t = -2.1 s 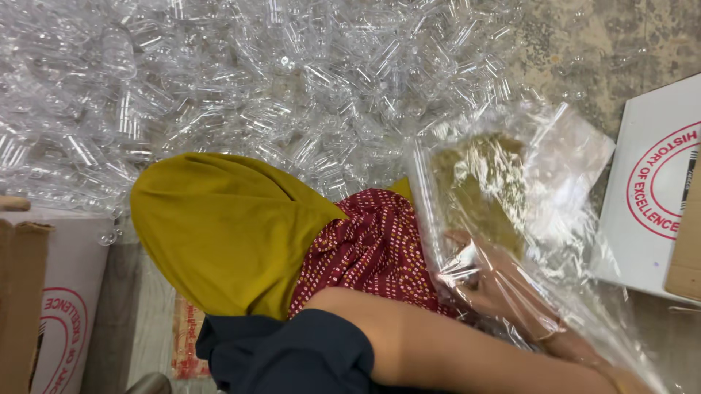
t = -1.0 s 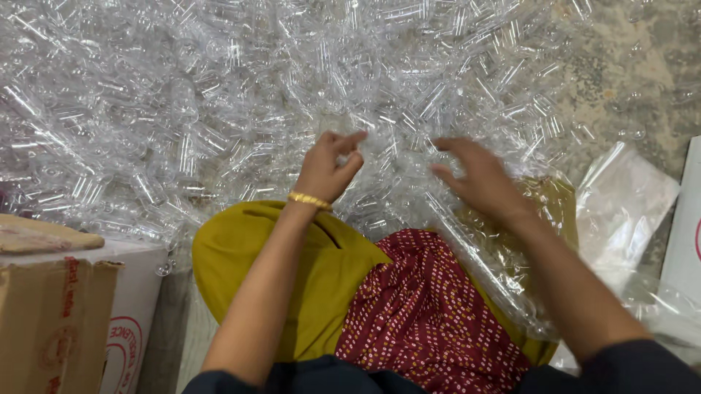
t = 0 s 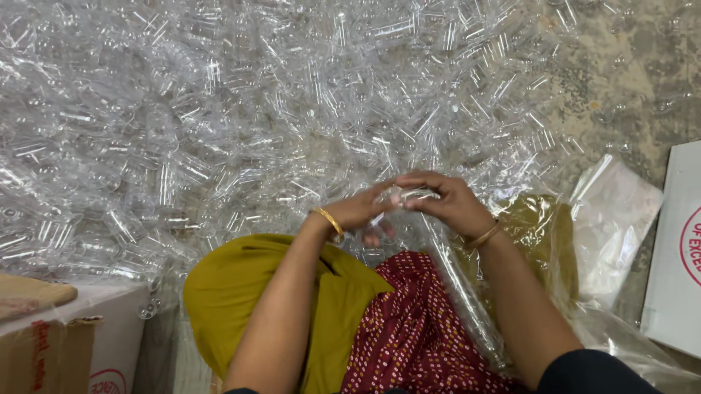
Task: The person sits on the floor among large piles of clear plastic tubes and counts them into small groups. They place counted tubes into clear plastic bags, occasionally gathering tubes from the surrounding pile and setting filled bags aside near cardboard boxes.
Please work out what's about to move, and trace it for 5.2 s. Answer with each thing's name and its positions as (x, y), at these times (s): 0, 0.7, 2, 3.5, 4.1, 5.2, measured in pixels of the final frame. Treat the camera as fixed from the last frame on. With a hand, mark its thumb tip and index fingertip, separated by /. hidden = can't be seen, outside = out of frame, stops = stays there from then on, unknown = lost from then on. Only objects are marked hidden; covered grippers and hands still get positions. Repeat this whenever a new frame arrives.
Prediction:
stack of clear plastic tubes: (386, 208) (363, 175) (378, 207) (364, 173) (351, 169) (317, 127)
left hand: (393, 194)/(386, 176) (360, 154)/(359, 146) (363, 153)/(394, 155) (342, 144)/(352, 121) (336, 141)/(352, 130) (332, 150)/(284, 106)
right hand: (410, 203)/(404, 176) (407, 174)/(416, 145) (376, 218)/(372, 211) (393, 188)/(392, 182) (426, 143)/(416, 129) (377, 116)/(384, 75)

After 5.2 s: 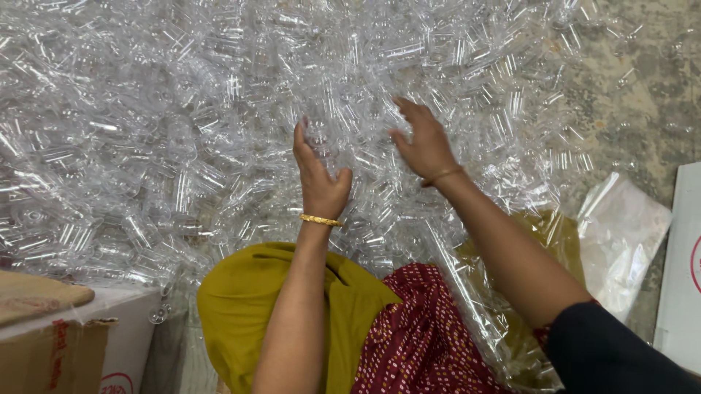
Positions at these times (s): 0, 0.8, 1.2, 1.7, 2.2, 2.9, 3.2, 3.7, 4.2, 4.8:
stack of clear plastic tubes: (332, 140) (360, 123) (355, 103) (343, 117) (366, 139) (371, 157) (376, 157) (374, 162) (404, 182) (395, 193)
left hand: (345, 163)/(301, 120) (346, 178)/(343, 132) (353, 168)/(333, 128) (367, 161)/(335, 123) (329, 137)/(337, 116) (340, 137)/(342, 120) (344, 139)/(349, 118) (343, 139)/(350, 120) (383, 164)/(376, 125) (326, 161)/(311, 114)
right hand: (389, 131)/(397, 91) (401, 97)/(429, 53) (587, 40)/(613, 20) (412, 177)/(422, 151) (400, 220)/(403, 192) (397, 242)/(406, 209) (398, 243)/(404, 213) (395, 244)/(402, 216) (420, 261)/(424, 228) (423, 251)/(424, 219)

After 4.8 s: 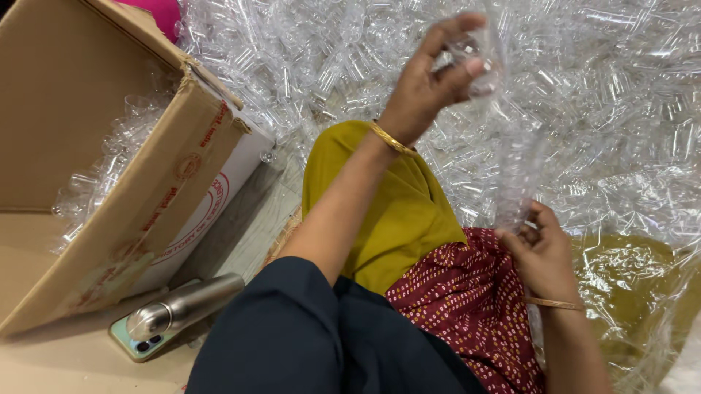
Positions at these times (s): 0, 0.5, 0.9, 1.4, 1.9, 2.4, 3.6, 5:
stack of clear plastic tubes: (513, 153) (628, 112) (567, 166) (624, 159) (582, 145) (527, 136) (490, 148) (535, 116)
left hand: (476, 73)/(481, 29) (524, 188)/(551, 137) (468, 179)/(511, 150) (487, 177)/(485, 175) (494, 205)/(513, 155) (492, 211)/(507, 154) (474, 122)/(490, 114) (492, 183)/(504, 146)
right hand: (502, 233)/(519, 205) (564, 158)/(613, 115) (487, 185)/(519, 160) (528, 171)/(563, 156) (509, 181)/(543, 167) (491, 219)/(513, 186) (475, 231)/(517, 203) (493, 183)/(528, 153)

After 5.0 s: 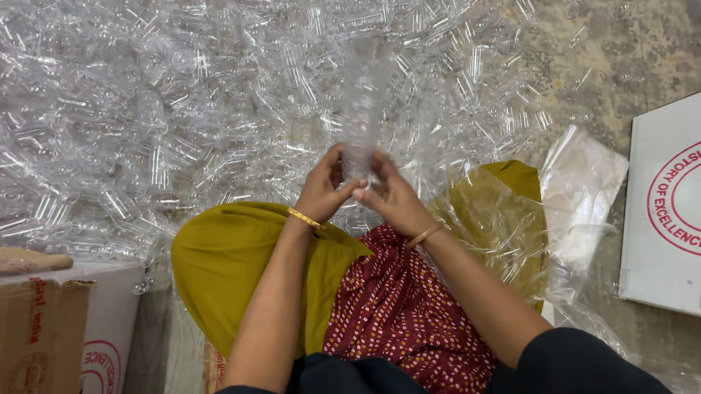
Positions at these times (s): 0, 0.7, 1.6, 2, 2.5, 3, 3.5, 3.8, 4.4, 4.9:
stack of clear plastic tubes: (361, 115) (308, 100) (328, 111) (326, 145) (329, 156) stops
left hand: (364, 184)/(355, 149) (342, 165)/(326, 140) (359, 174)/(350, 149) (296, 130)/(302, 115) (291, 133)/(301, 116) (291, 133)/(305, 115) (299, 134)/(310, 116) (296, 134)/(310, 115) (320, 137)/(316, 115) (306, 137)/(296, 113)
right hand: (364, 185)/(376, 145) (611, 107)/(604, 79) (353, 196)/(370, 156) (355, 209)/(365, 182) (361, 219)/(366, 196) (363, 225)/(366, 197) (359, 226)/(373, 191) (365, 222)/(366, 188) (363, 225)/(378, 187) (383, 224)/(391, 192)

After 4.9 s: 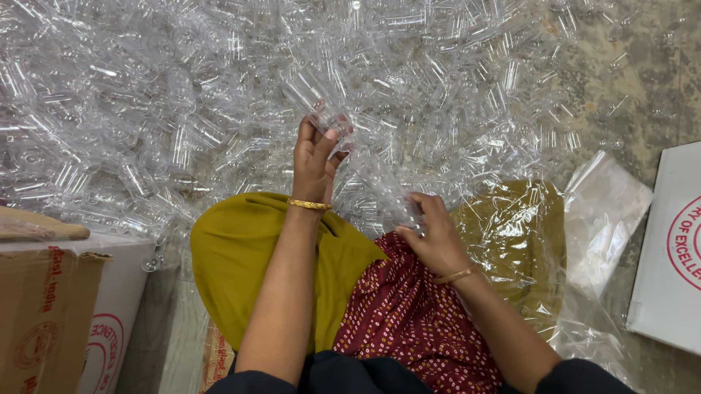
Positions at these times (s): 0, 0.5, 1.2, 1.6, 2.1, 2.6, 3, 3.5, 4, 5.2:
clear plastic bag with tubes: (508, 241) (508, 241) (508, 241) (508, 241) (508, 241) (508, 241) (496, 247) (503, 258) (515, 270) (480, 256)
stack of clear plastic tubes: (356, 153) (436, 101) (367, 108) (357, 103) (350, 90) (593, 129) (690, 323) (609, 316) (467, 257) hidden
left hand: (334, 134)/(325, 108) (390, 196)/(389, 158) (390, 180)/(376, 151) (388, 173)/(370, 140) (389, 160)/(360, 129) (504, 226)/(496, 208) (547, 311)/(555, 313) (613, 362)/(669, 331) (574, 322)/(611, 317) (395, 165)/(397, 148)
right hand: (397, 228)/(409, 198) (406, 161)/(420, 123) (392, 183)/(393, 180) (392, 180)/(392, 176) (386, 175)/(393, 163) (521, 205)/(547, 184) (614, 372)/(643, 355) (606, 375)/(626, 345) (566, 303)/(563, 285) (451, 160)/(458, 126)

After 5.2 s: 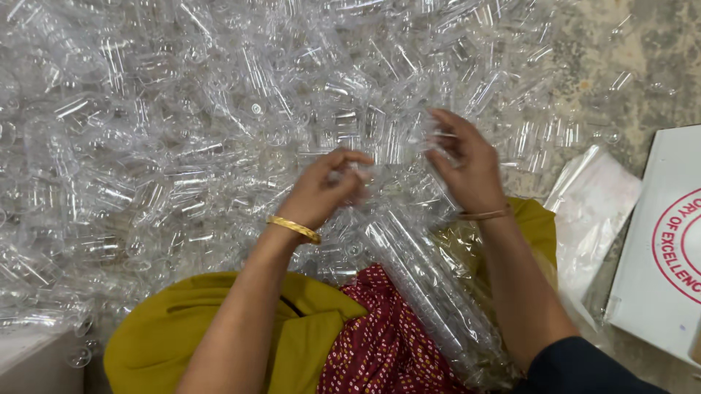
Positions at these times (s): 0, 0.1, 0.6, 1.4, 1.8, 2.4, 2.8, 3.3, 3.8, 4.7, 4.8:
stack of clear plastic tubes: (361, 186) (367, 175) (373, 182) (356, 173) (363, 186) (356, 171) (357, 173) (324, 162) (302, 143) (331, 174) (331, 163)
left hand: (361, 175)/(363, 150) (376, 178)/(367, 146) (385, 183)/(375, 141) (330, 135)/(347, 118) (337, 147)/(358, 126) (360, 147)/(356, 142) (365, 149)/(364, 122) (300, 112)/(320, 96) (225, 113)/(241, 68) (324, 128)/(339, 98) (339, 142)/(336, 109)
right hand: (427, 155)/(433, 116) (392, 177)/(382, 142) (438, 127)/(438, 119) (381, 190)/(372, 192) (367, 203)/(363, 194) (405, 129)/(403, 110) (397, 124)/(385, 122) (363, 111)/(362, 87) (358, 205)/(360, 180) (392, 161)/(393, 152) (417, 132)/(421, 107)

